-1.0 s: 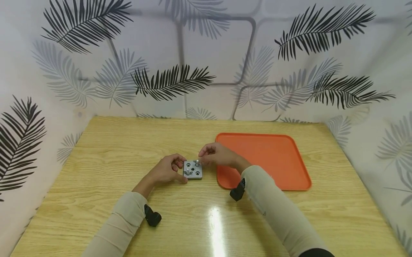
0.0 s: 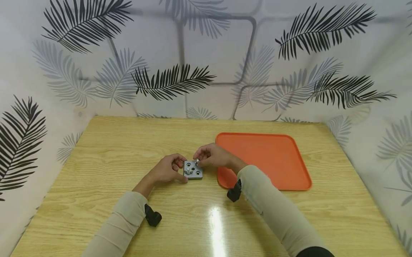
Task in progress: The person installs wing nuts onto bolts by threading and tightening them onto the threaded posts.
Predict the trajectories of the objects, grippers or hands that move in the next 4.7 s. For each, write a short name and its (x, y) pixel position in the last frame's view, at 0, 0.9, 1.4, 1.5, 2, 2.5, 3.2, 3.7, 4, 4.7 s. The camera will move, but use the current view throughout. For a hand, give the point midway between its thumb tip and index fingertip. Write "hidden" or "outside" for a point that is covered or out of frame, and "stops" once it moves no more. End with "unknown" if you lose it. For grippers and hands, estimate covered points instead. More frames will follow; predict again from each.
right hand: (198, 160) (199, 158) (200, 155) (201, 152) (201, 156) (199, 159) (201, 154) (200, 160) stops

